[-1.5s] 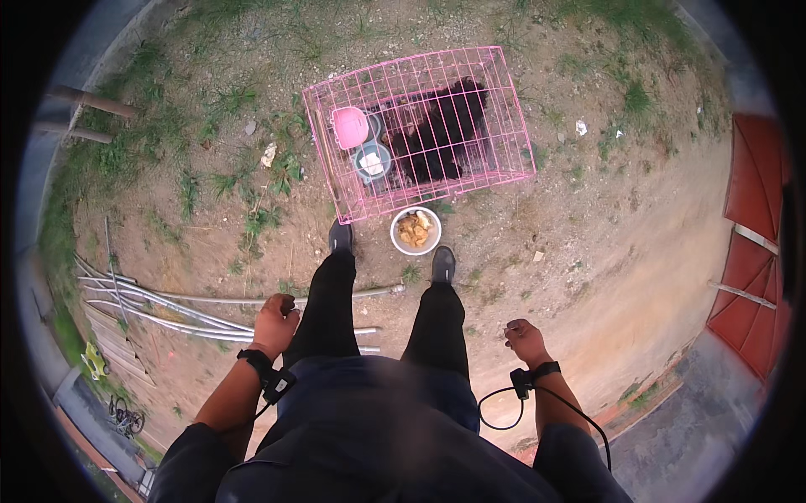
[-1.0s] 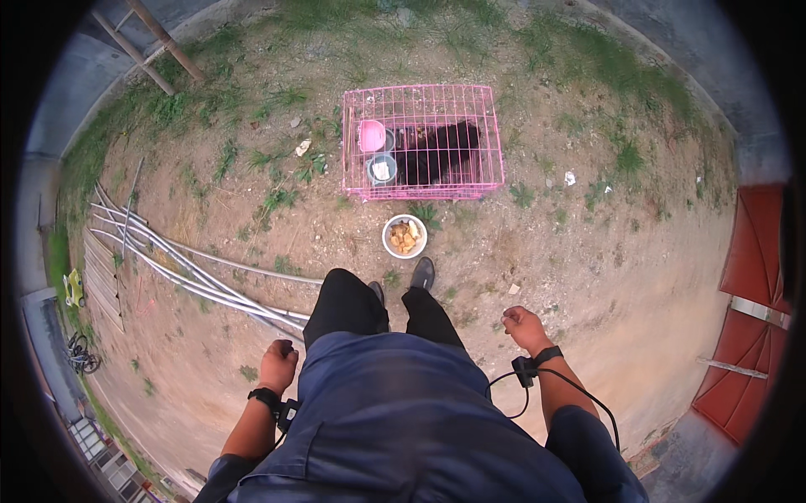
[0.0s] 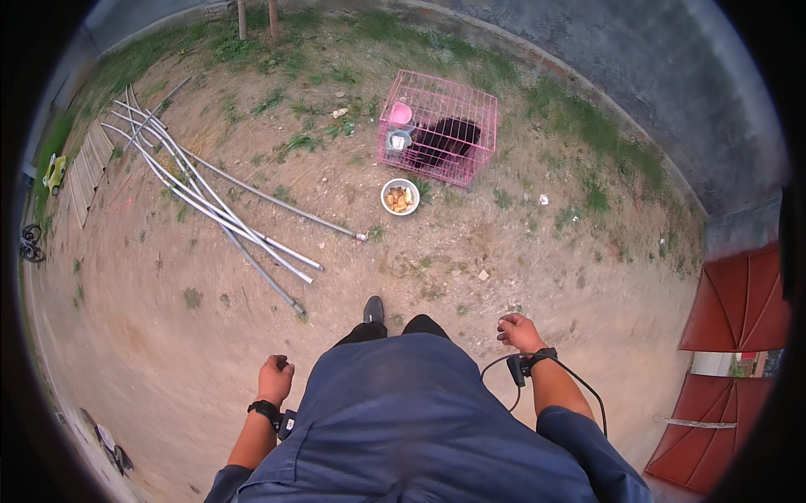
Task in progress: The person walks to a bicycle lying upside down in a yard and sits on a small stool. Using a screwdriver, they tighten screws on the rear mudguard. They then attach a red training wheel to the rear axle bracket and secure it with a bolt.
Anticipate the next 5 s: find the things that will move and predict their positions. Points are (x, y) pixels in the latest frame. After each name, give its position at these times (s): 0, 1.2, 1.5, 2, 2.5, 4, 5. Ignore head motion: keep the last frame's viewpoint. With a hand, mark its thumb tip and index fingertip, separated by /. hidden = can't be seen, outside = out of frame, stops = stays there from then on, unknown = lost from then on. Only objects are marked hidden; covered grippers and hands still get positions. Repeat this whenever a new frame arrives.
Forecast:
left hand: (290, 366)/(283, 358) (300, 499)/(295, 494) outside outside (239, 500)/(239, 498) outside outside
right hand: (500, 322)/(498, 323) (423, 407)/(425, 400) (376, 422)/(380, 415) (304, 399)/(311, 395) (234, 387)/(241, 383) (139, 474)/(140, 471) outside

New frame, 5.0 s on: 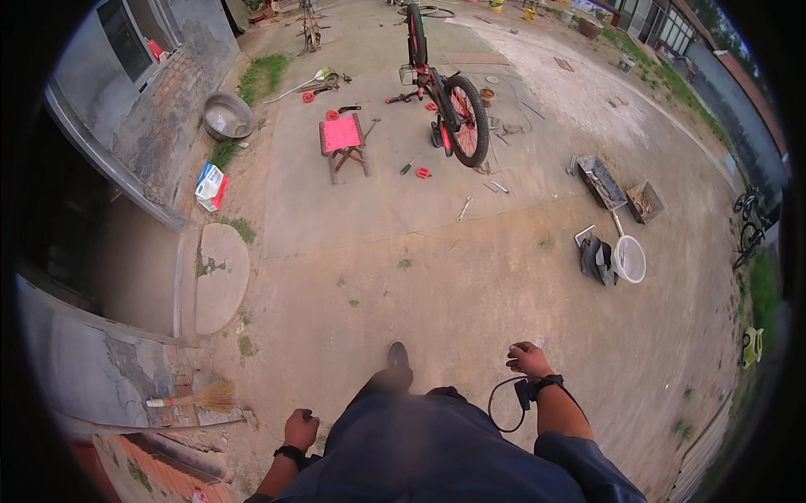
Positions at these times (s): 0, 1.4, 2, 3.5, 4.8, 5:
left hand: (316, 419)/(308, 412) (335, 110)/(333, 112) (361, 89)/(361, 91) (407, 84)/(407, 86) (370, 72)/(373, 72) (366, 72)/(368, 73)
right hand: (511, 347)/(510, 349) (458, 156)/(459, 165) (445, 145)/(444, 153) (400, 145)/(400, 149) (385, 148)/(386, 148) (384, 149)/(384, 150)

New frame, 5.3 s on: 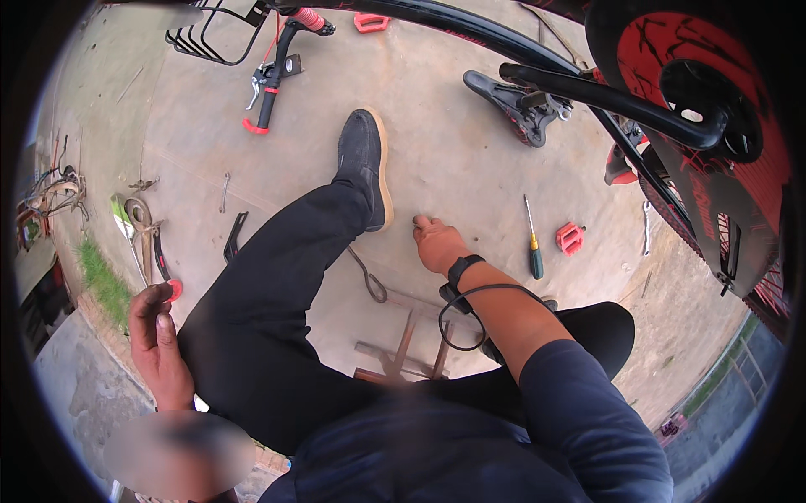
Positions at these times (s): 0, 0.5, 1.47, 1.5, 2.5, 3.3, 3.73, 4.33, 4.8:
screwdriver with green and yellow handle: (533, 239) (533, 239) hidden hidden (532, 241) (516, 231) (515, 228) stops
small metal screw: (417, 218) (425, 227) (472, 278) (475, 299) hidden hidden hidden hidden hidden
left hand: (161, 315)/(157, 289) (165, 313)/(162, 289) (226, 351)/(205, 322) (251, 369)/(228, 339) (551, 289)/(550, 276) (535, 281)/(536, 272) (537, 264)/(535, 258) (546, 278)/(532, 265) (587, 309)/(559, 300)
right hand: (426, 243)/(422, 241) (422, 248)/(418, 246) (483, 370)/(472, 315) (484, 400)/(474, 346) (523, 277)/(519, 263) (518, 273)/(513, 266) (522, 262)/(519, 253) (495, 267)/(493, 257) (495, 267)/(494, 255)

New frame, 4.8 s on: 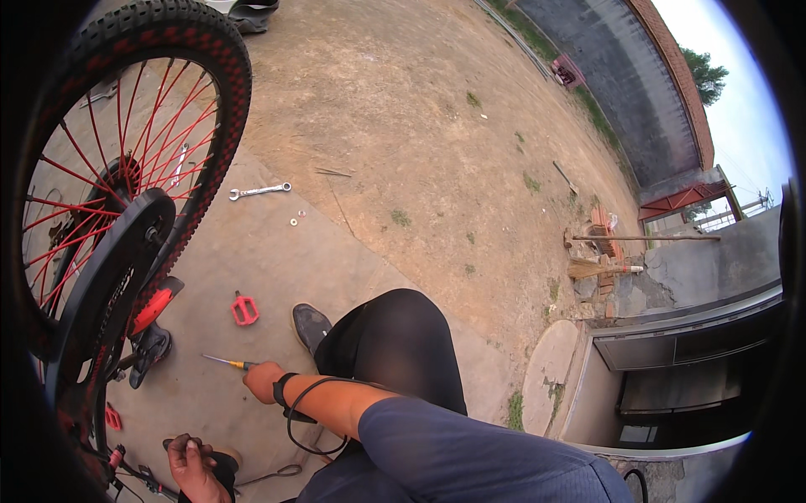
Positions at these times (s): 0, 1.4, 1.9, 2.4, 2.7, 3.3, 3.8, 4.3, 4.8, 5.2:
left hand: (186, 438)/(197, 440) (187, 441)/(192, 438) (187, 442)/(194, 439) (187, 443)/(193, 439) (188, 444)/(194, 440) (189, 444)/(193, 439) (193, 452)/(191, 448) (203, 470)/(201, 467) (207, 469)/(205, 463) (200, 459)/(194, 452)
right hand: (263, 389)/(257, 385) (263, 390)/(258, 387) (263, 390)/(258, 387) (263, 391)/(258, 388) (262, 390)/(259, 388) (264, 391)/(260, 389) (272, 381)/(267, 380) (281, 377)/(281, 375) (287, 375)/(284, 373) (263, 374)/(258, 363)

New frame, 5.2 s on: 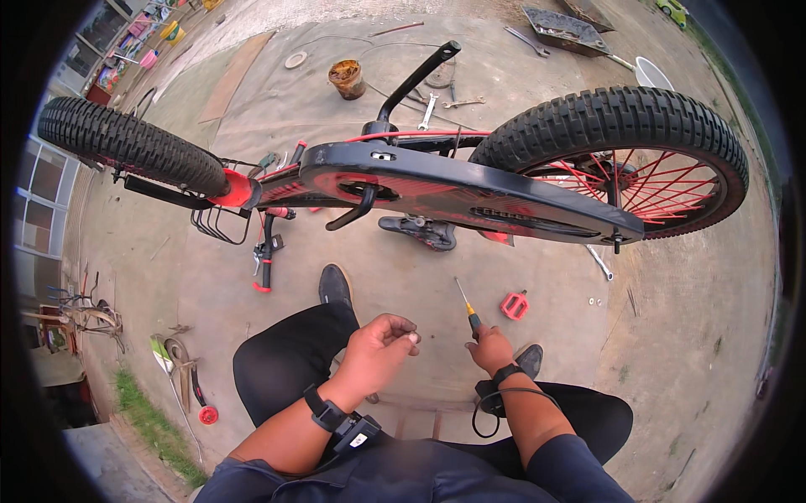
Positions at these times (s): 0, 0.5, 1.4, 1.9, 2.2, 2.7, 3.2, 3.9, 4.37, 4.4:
screwdriver with green and yellow handle: (470, 309) (499, 317) (508, 312) (507, 310) (508, 307) (512, 307) (578, 180) (509, 70) (466, 89) (462, 88)
small metal screw: hidden hidden (400, 303) (402, 302) (403, 302) (404, 296) (374, 184) (384, 138) (391, 141) (391, 142)
left hand: (414, 340)/(414, 330) (396, 303)/(402, 293) (386, 301)/(394, 295) (387, 303)/(396, 293) (390, 305)/(396, 292) (390, 301)/(396, 287) (356, 193)/(376, 163) (378, 141)/(385, 122) (382, 151)/(388, 135) (382, 150)/(388, 134)
right hand: (471, 345)/(478, 336) (534, 318)/(535, 312) (593, 312)/(571, 308) (591, 311)/(570, 307) (593, 303)/(567, 301) (596, 322)/(571, 296) (728, 206)/(676, 150) outside outside outside

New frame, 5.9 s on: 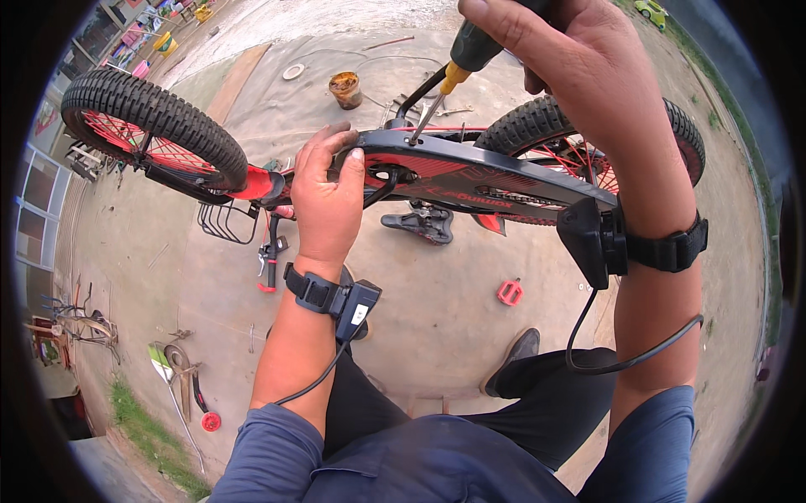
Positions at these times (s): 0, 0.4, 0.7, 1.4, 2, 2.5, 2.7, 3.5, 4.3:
screwdriver with green and yellow handle: (455, 75) (458, 67) (456, 70) (452, 70) (456, 73) (441, 75) stops
small metal screw: (412, 142) (396, 141) (392, 141) (390, 142) (394, 143) (383, 144) stops
left hand: (354, 152)/(351, 133) (373, 165)/(365, 138) (375, 159)/(367, 132) (367, 154)/(361, 134) unknown
right hand: outside/(475, 4) outside outside outside outside outside outside outside outside

